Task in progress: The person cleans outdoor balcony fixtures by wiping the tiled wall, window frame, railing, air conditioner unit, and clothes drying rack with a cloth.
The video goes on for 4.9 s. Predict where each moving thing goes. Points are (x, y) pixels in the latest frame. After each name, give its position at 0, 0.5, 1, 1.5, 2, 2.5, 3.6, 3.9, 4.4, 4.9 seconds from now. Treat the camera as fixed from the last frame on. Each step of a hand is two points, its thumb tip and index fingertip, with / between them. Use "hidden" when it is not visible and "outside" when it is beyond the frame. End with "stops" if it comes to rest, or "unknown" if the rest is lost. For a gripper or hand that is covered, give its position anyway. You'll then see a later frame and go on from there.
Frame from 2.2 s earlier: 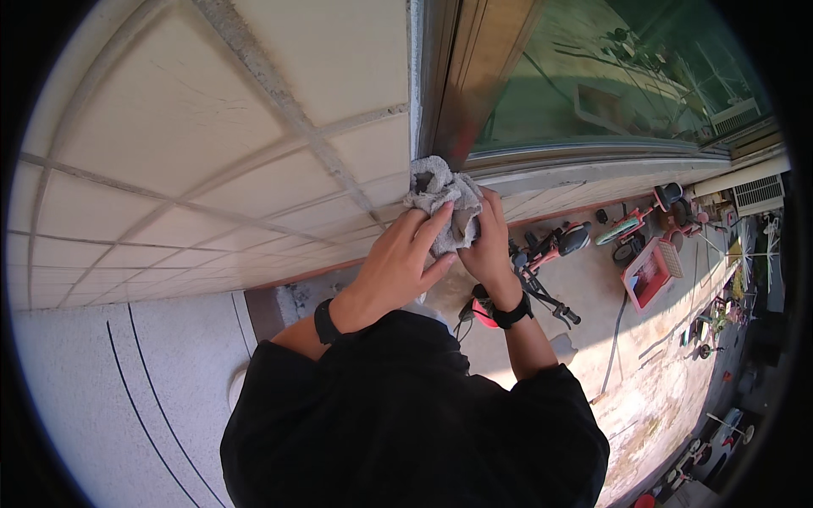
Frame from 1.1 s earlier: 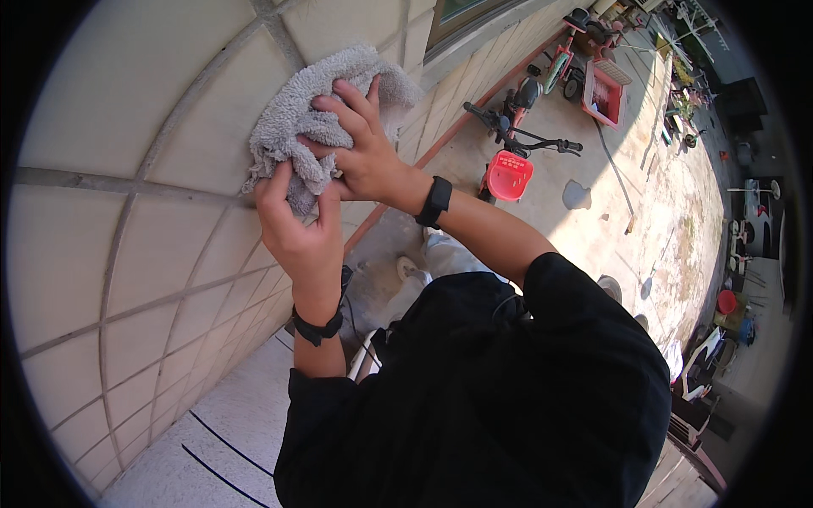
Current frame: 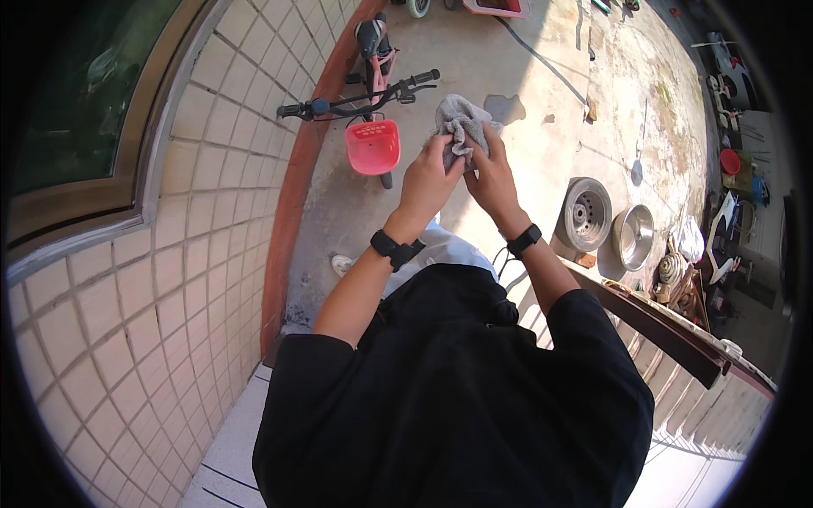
grey cleaning cloth: (461, 127) (456, 108) (590, 101) outside outside outside hidden hidden hidden hidden
left hand: (456, 160)/(446, 141) (456, 127)/(453, 107) (588, 97)/(585, 91) outside outside outside unknown
right hand: (466, 169)/(461, 138) (469, 138)/(467, 108) (588, 107)/(589, 103) (588, 9)/outside (603, 3)/outside outside unknown

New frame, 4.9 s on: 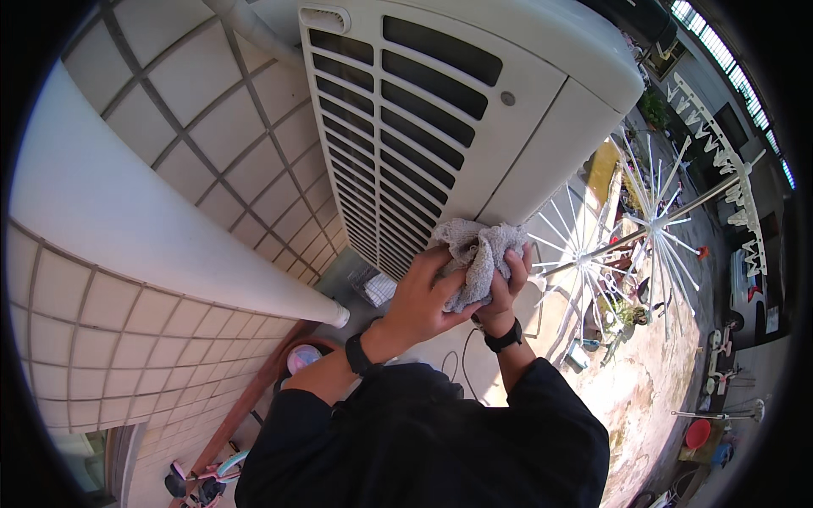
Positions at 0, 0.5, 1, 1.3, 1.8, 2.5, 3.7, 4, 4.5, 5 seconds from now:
grey cleaning cloth: (479, 258) (497, 242) (435, 258) (405, 213) (469, 280) (395, 250) (335, 183) (363, 208) (405, 221) (349, 174)
left hand: (474, 305)/(468, 261) (477, 289)/(489, 250) (421, 288)/(419, 257) (413, 254)/(398, 217) (453, 303)/(457, 273) (413, 273)/(402, 248) (347, 207)/(337, 186) (380, 233)/(374, 212) (413, 252)/(405, 223) (370, 198)/(360, 175)
right hand: (460, 275)/(482, 266) (456, 262)/(496, 255) (421, 281)/(426, 263) (416, 246)/(409, 216) (449, 286)/(466, 280) (410, 287)/(403, 261) (356, 226)/(348, 191) (382, 250)/(375, 219) (413, 259)/(410, 228) (370, 218)/(365, 181)

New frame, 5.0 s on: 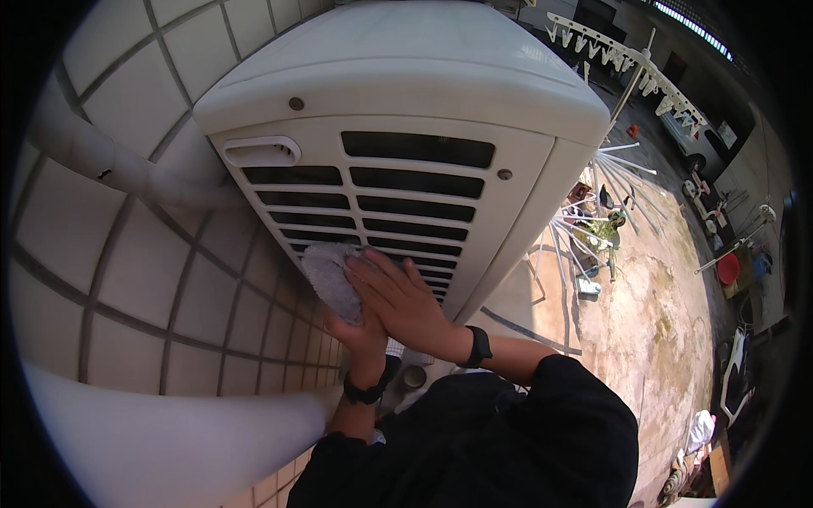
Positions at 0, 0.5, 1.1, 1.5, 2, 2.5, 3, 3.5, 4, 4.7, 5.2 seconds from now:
grey cleaning cloth: (332, 276) (459, 315) (486, 305) (473, 303) (511, 186) (479, 225) (500, 201) (470, 272) (484, 199) (483, 261) (488, 269)
left hand: (362, 286)/(340, 270) (477, 337)/(468, 312) (498, 334)/(498, 306) (499, 343)/(485, 310) (542, 234)/(533, 193) (512, 258)/(503, 225) (541, 241)/(547, 211) (495, 293)/(487, 270) (520, 229)/(515, 198) (526, 299)/(525, 266) (522, 308)/(522, 279)
right hand: (374, 304)/(353, 276) (472, 325)/(471, 317) (469, 314)/(485, 296) (475, 308)/(489, 286) (512, 209)/(517, 177) (473, 251)/(469, 227) (486, 215)/(478, 196) (467, 279)/(460, 261) (482, 236)/(474, 208) (470, 306)/(463, 280) (487, 296)/(484, 266)

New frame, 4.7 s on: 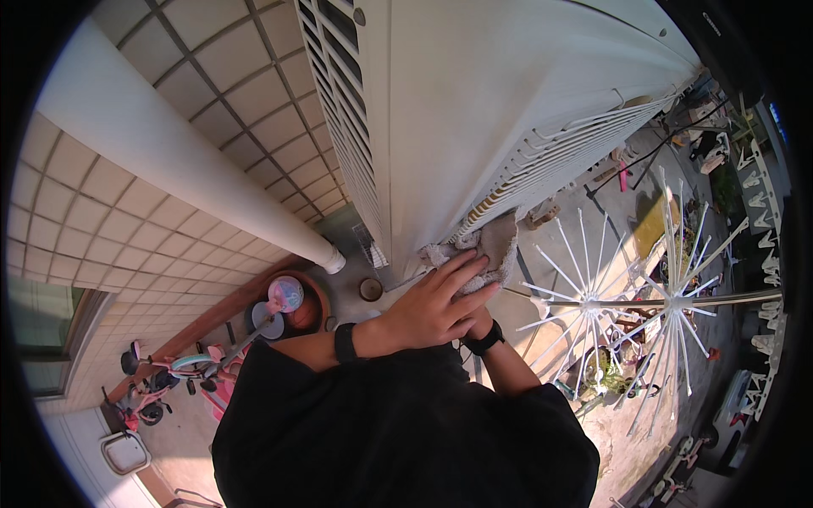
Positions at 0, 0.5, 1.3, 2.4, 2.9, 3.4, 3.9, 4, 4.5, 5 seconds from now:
grey cleaning cloth: (485, 250) (477, 257) (551, 199) (524, 217) (542, 212) (493, 260) (447, 252) (446, 258) (472, 255) (449, 273)
left hand: (472, 317)/(499, 287) (463, 321)/(487, 297) (539, 265)/(563, 241) (518, 262)/(539, 238) (535, 281)/(559, 254) (473, 318)/(493, 304) (438, 304)/(432, 266) (430, 298)/(427, 262) (450, 300)/(447, 259) (436, 308)/(432, 278)
right hand: (441, 275)/(461, 251) (452, 278)/(480, 253) (511, 215)/(538, 191) (509, 221)/(523, 207) (502, 232)/(521, 210) (472, 270)/(500, 240) (422, 265)/(456, 248) (415, 268)/(443, 260) (442, 255)/(462, 246) (434, 285)/(447, 271)

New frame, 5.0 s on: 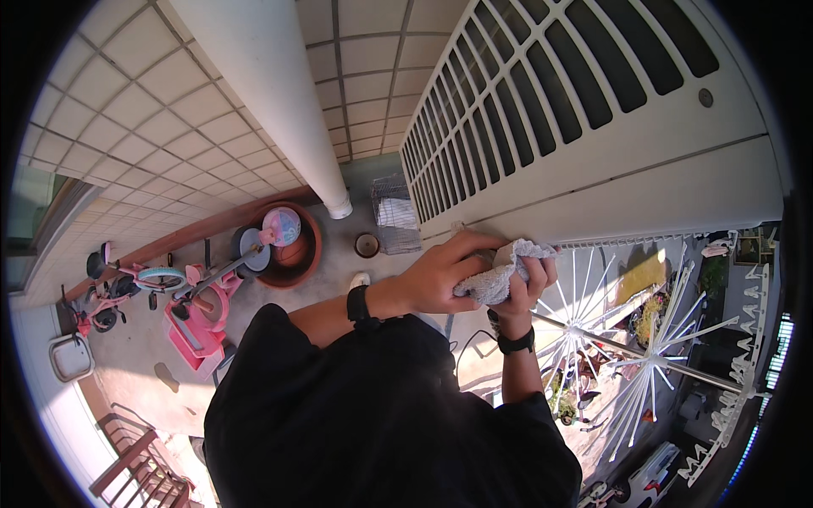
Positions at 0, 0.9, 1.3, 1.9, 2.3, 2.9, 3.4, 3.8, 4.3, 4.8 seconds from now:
grey cleaning cloth: (503, 269) (500, 273) (465, 205) (443, 257) (456, 306) (477, 291) (465, 274) (462, 274) (462, 267) (460, 277)
left hand: (480, 298)/(489, 269) (468, 309)/(490, 269) (438, 233)/(446, 192) (434, 274)/(443, 242) (436, 333)/(460, 295) (466, 316)/(480, 282) (457, 294)/(471, 258) (452, 292)/(468, 255) (451, 289)/(462, 251) (446, 299)/(455, 268)
right hand: (479, 274)/(502, 266) (471, 271)/(493, 271) (442, 221)/(461, 202) (425, 269)/(455, 250) (438, 319)/(472, 303) (457, 294)/(506, 272) (453, 282)/(505, 255) (450, 284)/(503, 254) (448, 286)/(510, 251) (434, 291)/(488, 265)

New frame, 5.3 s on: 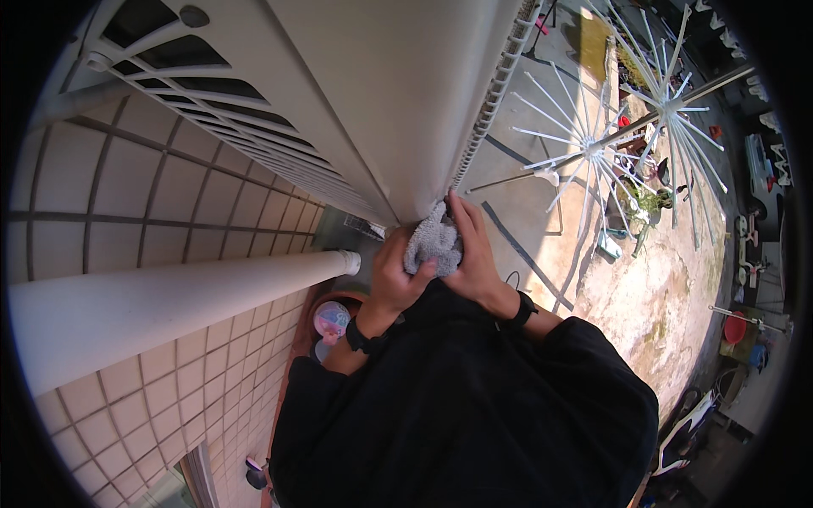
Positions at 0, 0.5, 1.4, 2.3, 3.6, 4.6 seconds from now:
grey cleaning cloth: (433, 241) (439, 242) (350, 210) (455, 222) (473, 228) (594, 205)
left hand: (438, 259)/(421, 230) (443, 258)/(428, 232) (373, 223)/(354, 205) (462, 252)/(455, 217) (472, 249)/(466, 228) (596, 195)/(591, 159)
right hand: (432, 256)/(453, 193) (436, 260)/(448, 202) (373, 232)/(354, 210) (446, 241)/(442, 249) (488, 252)/(503, 203) (611, 204)/(599, 196)

